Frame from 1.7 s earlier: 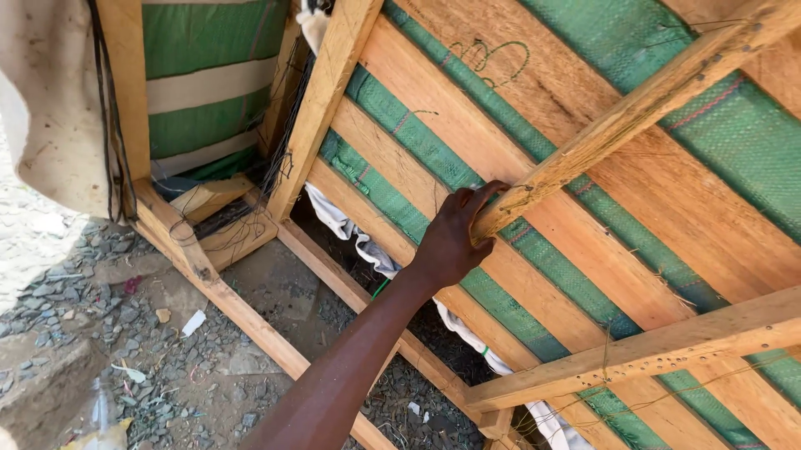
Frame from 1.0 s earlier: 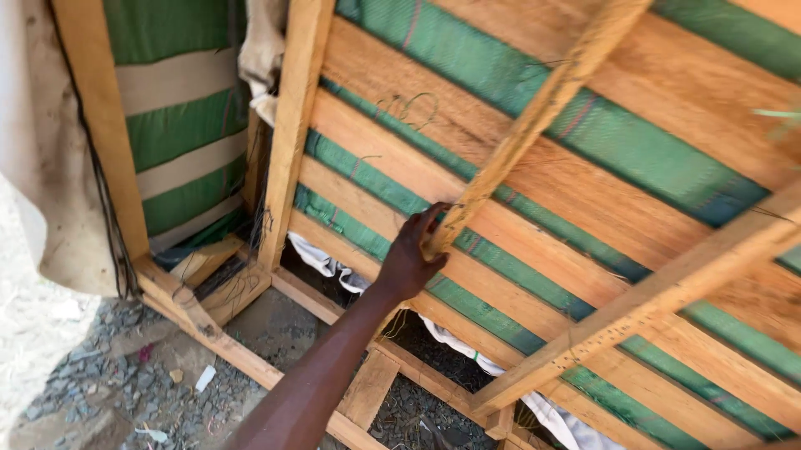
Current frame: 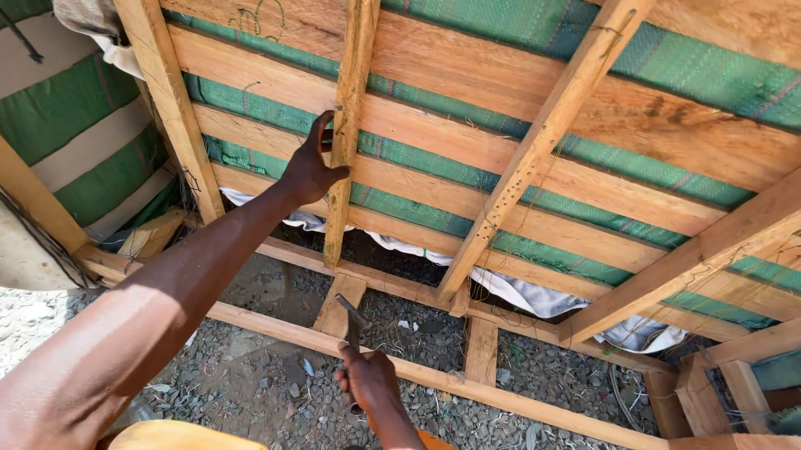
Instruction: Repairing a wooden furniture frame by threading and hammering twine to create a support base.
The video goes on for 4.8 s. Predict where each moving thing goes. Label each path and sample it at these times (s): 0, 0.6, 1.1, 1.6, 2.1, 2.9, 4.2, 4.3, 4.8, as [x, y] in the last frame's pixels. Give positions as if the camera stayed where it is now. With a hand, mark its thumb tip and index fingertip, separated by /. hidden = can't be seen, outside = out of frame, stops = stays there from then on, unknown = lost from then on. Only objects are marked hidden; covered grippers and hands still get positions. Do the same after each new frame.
metal hammer: [353, 337] [367, 352] [378, 342] [330, 339] [340, 319] [338, 327] [398, 332] [404, 335] [394, 334]
thin yellow twine: hidden hidden hidden hidden hidden hidden [467, 259] [467, 259] [474, 242]
left hand: [352, 169]/[332, 109] [340, 162]/[324, 110] [351, 168]/[322, 113] [338, 174]/[324, 117] [355, 170]/[327, 115] [454, 237]/[477, 199] [470, 234]/[468, 207] stops
right hand: [340, 349]/[338, 370] [360, 360]/[355, 390] [364, 348]/[357, 364] [324, 350]/[321, 366] [333, 348]/[336, 364] [332, 347]/[328, 364] [387, 346]/[386, 361] [398, 357]/[399, 359] [473, 254]/[471, 252]

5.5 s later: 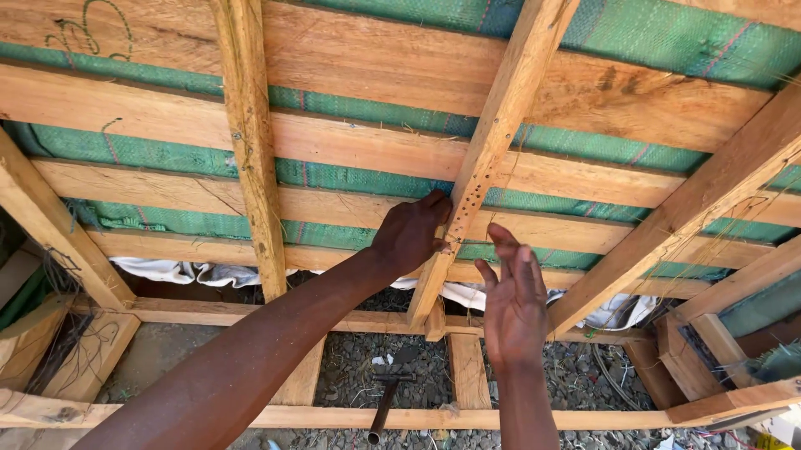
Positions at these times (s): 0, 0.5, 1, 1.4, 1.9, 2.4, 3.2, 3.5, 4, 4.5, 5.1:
thin yellow twine: [458, 256] [456, 273] [455, 268] [456, 270] [452, 264] [460, 266] [463, 267] [470, 273] [482, 276] [497, 281] [501, 266]
left hand: [449, 250]/[446, 221] [443, 250]/[449, 212] [442, 245]/[449, 210] [441, 247]/[447, 208] [441, 246]/[443, 215] [439, 245]/[438, 216] [440, 245]/[442, 216] [445, 250]/[447, 213] [484, 286]/[478, 273] [490, 287]/[472, 278] [462, 269]/[498, 260]
right hand: [528, 255]/[501, 254] [476, 273]/[456, 295] [477, 273]/[459, 300] [478, 277]/[463, 303] [457, 271]/[469, 260] [456, 284]/[451, 288] [501, 252]/[493, 281] [509, 257]/[492, 292] [518, 258]/[505, 278] [511, 276]/[494, 285] [512, 285]/[496, 293]

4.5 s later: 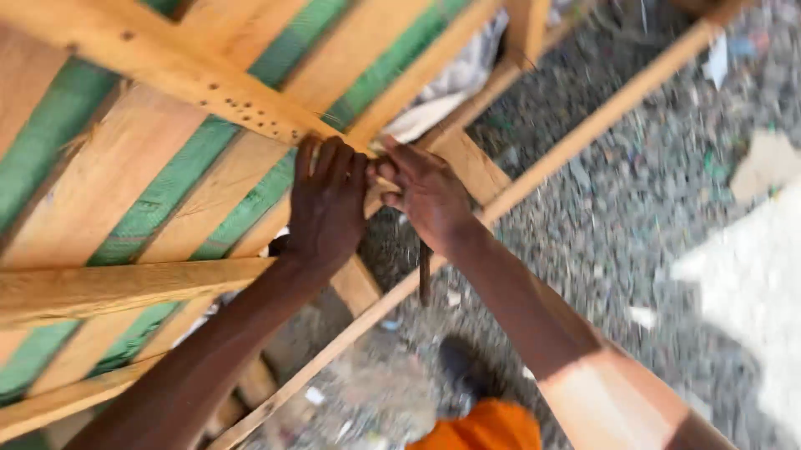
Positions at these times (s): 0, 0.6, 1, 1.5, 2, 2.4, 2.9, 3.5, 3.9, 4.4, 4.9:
metal hammer: [424, 265] [424, 265] [424, 265] [424, 265] [424, 265] [424, 265] [424, 265] [427, 249] [558, 319] [550, 329] [565, 337]
thin yellow twine: [373, 169] [360, 158] [373, 132] [347, 154] [316, 181] [317, 183] [327, 183] [313, 213] [307, 226] [352, 229] [351, 203]
left hand: [380, 167]/[361, 170] [329, 203]/[351, 158] [365, 135]/[343, 152] [362, 151]/[317, 167] [329, 184]/[300, 210] [341, 177]/[301, 210] [325, 180]/[302, 214] [337, 222]/[302, 255] [369, 257]/[343, 287] [354, 242]/[327, 263] [344, 215]/[300, 244]
right hand: [385, 141]/[382, 160] [401, 135]/[393, 159] [415, 89]/[397, 126] [375, 119]/[366, 139] [338, 145]/[322, 177] [358, 176]/[339, 190] [574, 304]/[572, 300] [423, 269]/[413, 288] [529, 348]/[535, 380] [526, 360]/[524, 384] [537, 365]/[541, 394]

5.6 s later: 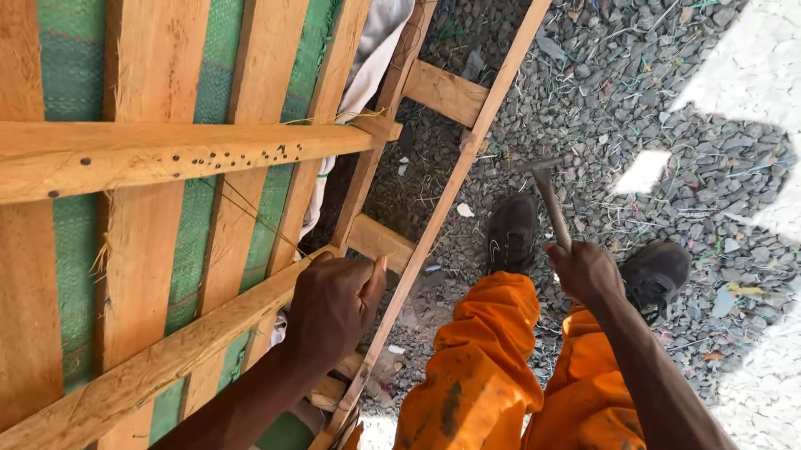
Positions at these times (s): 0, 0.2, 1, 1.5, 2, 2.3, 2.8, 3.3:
metal hammer: [553, 212] [538, 202] [490, 384] [519, 391] [350, 231] [329, 225] [385, 223] [375, 225]
thin yellow twine: [307, 254] [309, 253] [273, 245] [271, 241] [253, 253] [257, 249] [262, 243] [282, 245]
left hand: [385, 262]/[359, 308] [375, 253]/[362, 299] [286, 245]/[305, 277] [282, 246]/[305, 278] [259, 259]/[287, 292] [268, 259]/[290, 287] [269, 248]/[293, 281] [292, 250]/[312, 282]
right hand: [540, 241]/[552, 272] [544, 237]/[539, 245] [563, 349]/[564, 340] [535, 369]/[526, 348] [315, 291]/[304, 350] [302, 285]/[271, 266] [341, 279]/[306, 321] [359, 254]/[351, 308]

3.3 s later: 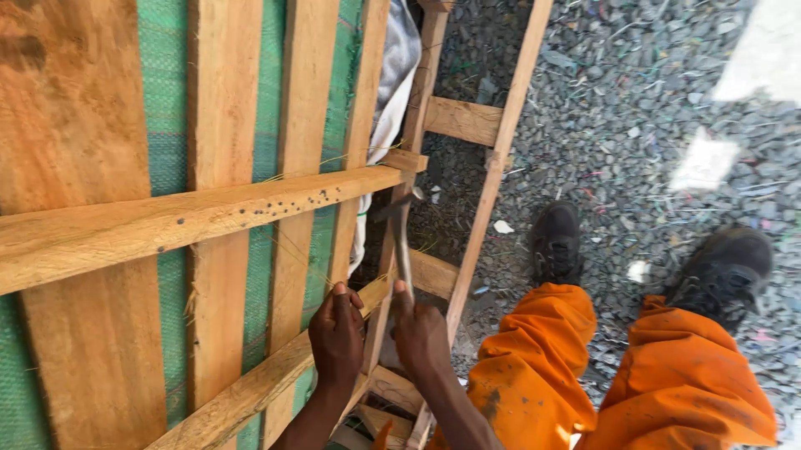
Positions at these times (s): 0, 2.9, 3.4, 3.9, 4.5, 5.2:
metal hammer: [402, 247] hidden hidden [539, 94] [401, 151] [369, 151]
thin yellow twine: [329, 283] [355, 200] [367, 212] [373, 177] [379, 240] [373, 241]
left hand: [338, 287]/[360, 315] [388, 197]/[398, 213] [415, 225]/[426, 224] [418, 190]/[420, 201] [425, 244]/[427, 261] [425, 255]/[425, 237]

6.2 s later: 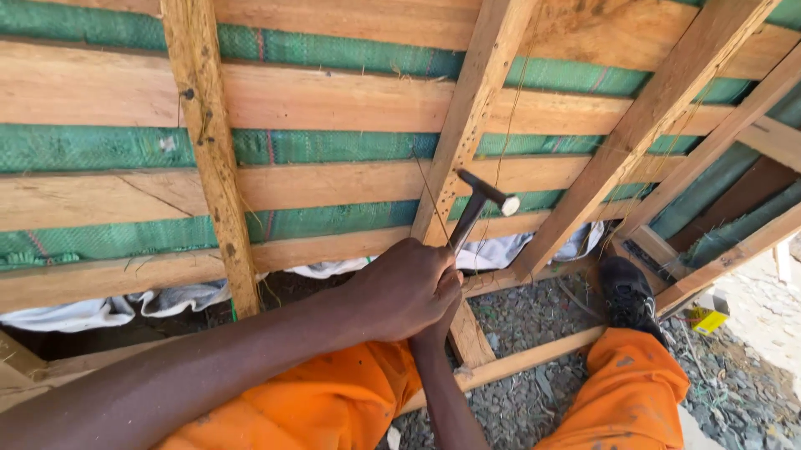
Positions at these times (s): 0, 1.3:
metal hammer: [467, 221] [450, 361]
left hand: [457, 271]/[449, 285] [467, 243]/[457, 226]
right hand: [457, 265]/[425, 292] [479, 241]/[461, 258]

